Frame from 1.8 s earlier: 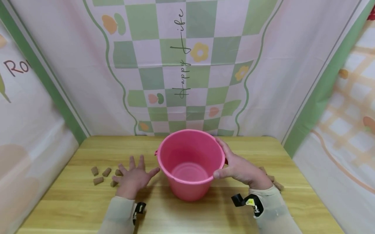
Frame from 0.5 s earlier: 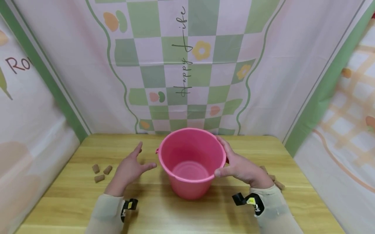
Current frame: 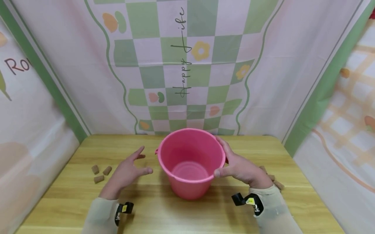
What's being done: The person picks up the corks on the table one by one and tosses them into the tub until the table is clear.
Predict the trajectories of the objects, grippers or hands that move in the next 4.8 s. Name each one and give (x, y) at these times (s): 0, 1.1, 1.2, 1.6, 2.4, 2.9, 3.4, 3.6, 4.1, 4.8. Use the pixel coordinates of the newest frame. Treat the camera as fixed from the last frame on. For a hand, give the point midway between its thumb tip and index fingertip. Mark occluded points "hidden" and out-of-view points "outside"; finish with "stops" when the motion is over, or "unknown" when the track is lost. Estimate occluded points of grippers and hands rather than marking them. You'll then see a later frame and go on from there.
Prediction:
pink plastic bucket: (192, 163) (191, 163) (191, 163) (191, 163) (188, 170) stops
left hand: (157, 156) (131, 156) (127, 156) (117, 159) (106, 166) (103, 168) (102, 169) (101, 170) (98, 170) (100, 166)
right hand: (222, 153) (222, 152) (222, 152) (222, 152) (220, 159) (222, 161) (221, 160) stops

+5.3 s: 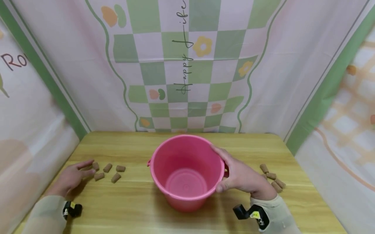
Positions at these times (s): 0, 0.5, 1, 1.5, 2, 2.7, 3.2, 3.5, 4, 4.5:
brown cork: (96, 166) (96, 166) (96, 166) (95, 166) (95, 167) (96, 167) (95, 167) (95, 167) (99, 160) (113, 150)
left hand: (103, 165) (104, 164) (105, 165) (105, 165) (105, 165) (104, 163) (103, 163) (103, 163) (107, 157) (119, 148)

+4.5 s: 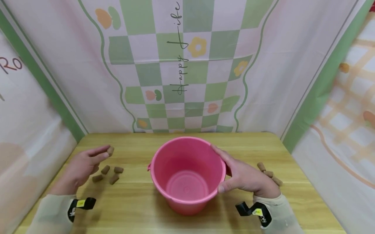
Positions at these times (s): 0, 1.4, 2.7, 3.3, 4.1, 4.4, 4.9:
brown cork: (110, 151) (142, 153) (164, 165) (165, 166) (204, 194) stops
left hand: (116, 149) (149, 153) (172, 165) (173, 165) (173, 163) (173, 163) (170, 165)

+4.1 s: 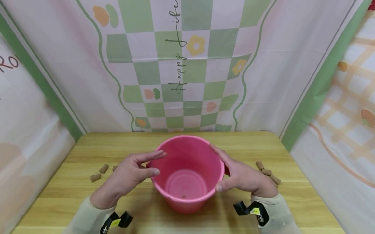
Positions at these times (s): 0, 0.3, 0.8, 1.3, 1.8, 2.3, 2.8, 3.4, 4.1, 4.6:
left hand: (171, 162) (171, 162) (168, 164) (157, 161) (132, 160) (115, 164) (103, 164) (95, 167) (99, 175) (104, 175)

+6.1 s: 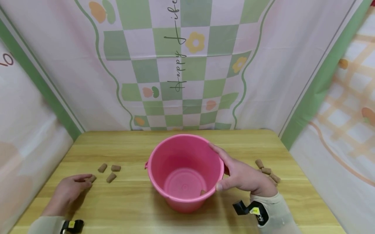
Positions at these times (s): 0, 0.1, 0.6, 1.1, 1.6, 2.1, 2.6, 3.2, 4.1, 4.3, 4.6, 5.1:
brown cork: (91, 179) (91, 179) (91, 178) (94, 173) (97, 170) (100, 168) (108, 162) (116, 157) (124, 156) (127, 156) (133, 157) (137, 156)
left hand: (99, 177) (99, 177) (100, 174) (102, 172) (106, 169) (109, 167) (115, 161) (123, 158) (131, 156) (133, 157) (140, 157) (143, 156)

